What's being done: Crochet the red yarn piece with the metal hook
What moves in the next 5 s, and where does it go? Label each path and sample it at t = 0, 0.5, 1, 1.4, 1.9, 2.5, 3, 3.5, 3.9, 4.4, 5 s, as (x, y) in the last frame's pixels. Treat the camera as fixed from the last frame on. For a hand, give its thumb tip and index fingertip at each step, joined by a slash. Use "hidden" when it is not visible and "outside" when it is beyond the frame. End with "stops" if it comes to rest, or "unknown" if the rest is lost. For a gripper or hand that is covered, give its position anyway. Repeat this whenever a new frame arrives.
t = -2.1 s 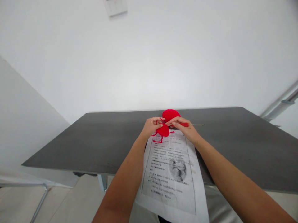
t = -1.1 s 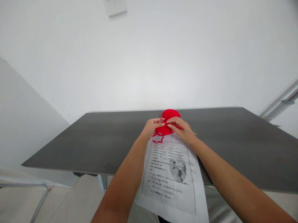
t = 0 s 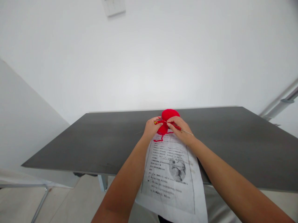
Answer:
red crocheted piece: (163, 129) (163, 129) (163, 129) (165, 131) (169, 134) (165, 131) (158, 129) (157, 129) (166, 134) (165, 130) (164, 129)
metal crochet hook with red grip: (177, 126) (177, 128) (178, 125) (180, 117) (179, 118) (177, 117) (175, 119) (171, 120) (178, 119) (179, 118) (182, 121)
left hand: (162, 124)/(163, 118) (160, 123)/(162, 117) (159, 124)/(163, 118) (163, 125)/(165, 122) (170, 129)/(172, 122) (165, 125)/(166, 118) (159, 123)/(160, 117) (159, 123)/(159, 117) (167, 128)/(168, 122) (167, 125)/(168, 122) (166, 125)/(166, 116)
right hand: (168, 124)/(167, 124) (168, 126)/(166, 125) (169, 121)/(168, 125) (174, 116)/(172, 120) (180, 112)/(176, 119) (178, 113)/(174, 116) (174, 119)/(170, 118) (172, 119)/(167, 121) (177, 117)/(177, 119) (175, 118)/(174, 118) (173, 119)/(173, 119)

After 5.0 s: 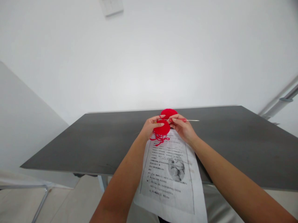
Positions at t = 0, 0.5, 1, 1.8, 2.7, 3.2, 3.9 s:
metal crochet hook with red grip: (181, 120) (178, 121) (177, 124) (172, 129) (178, 124) stops
right hand: (172, 119)/(172, 119) (169, 120)/(167, 119) (168, 123)/(165, 122) (165, 125)/(160, 122) (168, 121)/(165, 121) (167, 121)/(165, 122) (168, 121)/(167, 124)

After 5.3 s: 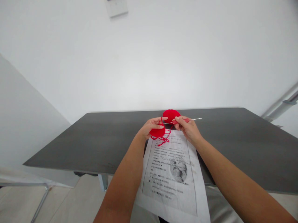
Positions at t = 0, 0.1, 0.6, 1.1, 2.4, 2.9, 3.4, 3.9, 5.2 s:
red crocheted piece: (157, 132) (156, 132) (157, 131) (160, 130) (152, 130) (153, 133) (151, 132) (155, 134) (164, 133)
left hand: (164, 128)/(167, 118) (162, 128)/(167, 119) (162, 127)/(166, 117) (165, 126)/(165, 114) (158, 126)/(165, 116) (158, 128)/(167, 120) (157, 128)/(166, 120) (161, 130)/(166, 122) (169, 129)/(168, 116)
right hand: (175, 117)/(174, 123) (175, 118)/(174, 123) (174, 120)/(172, 123) (170, 123)/(167, 123) (174, 121)/(170, 122) (176, 119)/(171, 122) (175, 122)/(171, 123) (176, 120)/(172, 124) (170, 125)/(169, 124)

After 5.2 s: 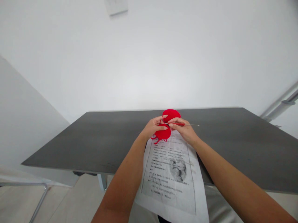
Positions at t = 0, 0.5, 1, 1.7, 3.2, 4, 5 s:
metal crochet hook with red grip: (180, 125) (180, 124) (182, 123) (186, 121) (184, 124) (179, 127) (177, 127)
left hand: (168, 129)/(168, 116) (170, 130)/(170, 117) (166, 124)/(167, 116) (165, 124)/(166, 117) (163, 124)/(165, 117) (163, 124)/(164, 118) (164, 121)/(162, 116)
right hand: (169, 125)/(169, 124) (169, 124)/(169, 124) (171, 122)/(170, 121) (175, 120)/(173, 121) (172, 122)/(170, 123) (169, 124)/(167, 126) (169, 125)/(166, 123)

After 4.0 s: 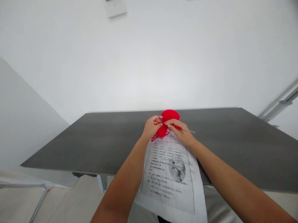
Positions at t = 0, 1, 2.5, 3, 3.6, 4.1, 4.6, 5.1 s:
metal crochet hook with red grip: (177, 128) (176, 127) (174, 130) (173, 129) (175, 128) (178, 124) (180, 124) (183, 118)
left hand: (162, 124)/(163, 118) (163, 122)/(161, 116) (163, 122)/(161, 117) (161, 124)/(160, 115) (158, 124)/(158, 115) (162, 126)/(163, 117) (163, 124)/(164, 117) (166, 125)/(166, 117)
right hand: (168, 125)/(165, 126) (168, 126)/(165, 123) (167, 126)/(161, 124) (166, 127)/(162, 125) (167, 126)/(163, 125) (169, 123)/(167, 124) (170, 121)/(167, 124) (177, 114)/(175, 121)

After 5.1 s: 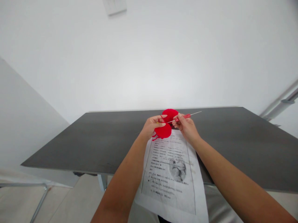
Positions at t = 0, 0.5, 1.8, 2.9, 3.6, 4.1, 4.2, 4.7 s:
metal crochet hook with red grip: (184, 117) (181, 120) (184, 122) (176, 128) (179, 128) (180, 125) stops
right hand: (178, 114)/(175, 120) (177, 116)/(173, 119) (174, 119)/(172, 121) (168, 125)/(164, 122) (169, 124)/(165, 123) stops

